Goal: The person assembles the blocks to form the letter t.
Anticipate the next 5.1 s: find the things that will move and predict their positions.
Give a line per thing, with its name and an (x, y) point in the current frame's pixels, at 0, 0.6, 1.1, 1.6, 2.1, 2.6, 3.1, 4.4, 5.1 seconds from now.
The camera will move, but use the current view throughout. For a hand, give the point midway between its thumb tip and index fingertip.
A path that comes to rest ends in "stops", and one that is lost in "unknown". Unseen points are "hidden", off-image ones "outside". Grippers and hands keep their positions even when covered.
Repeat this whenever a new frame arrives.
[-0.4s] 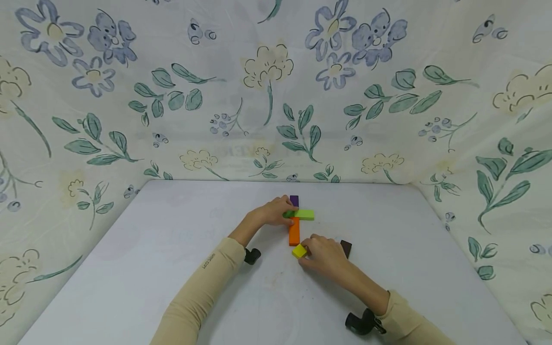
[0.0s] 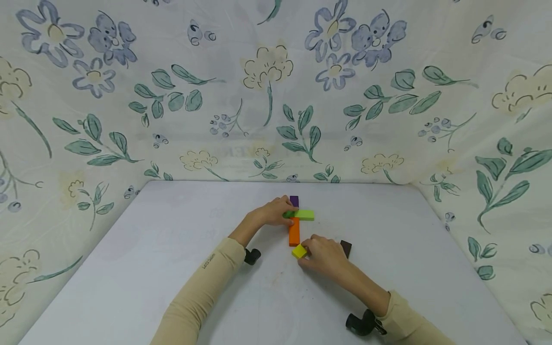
right hand: (292, 256) (306, 251) (318, 247) (328, 245) (335, 249) (334, 254) (334, 250) stops

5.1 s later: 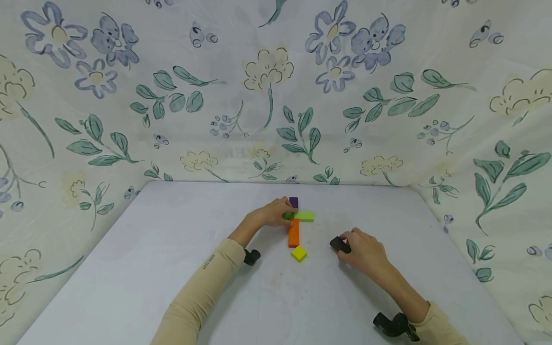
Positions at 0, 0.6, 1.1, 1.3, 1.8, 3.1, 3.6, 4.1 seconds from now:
dark brown rectangular block: (341, 245) (334, 245) (331, 248) (329, 250) (324, 256) (319, 258) stops
right hand: (333, 247) (325, 246) (320, 250) (317, 251) (313, 257) (308, 259) stops

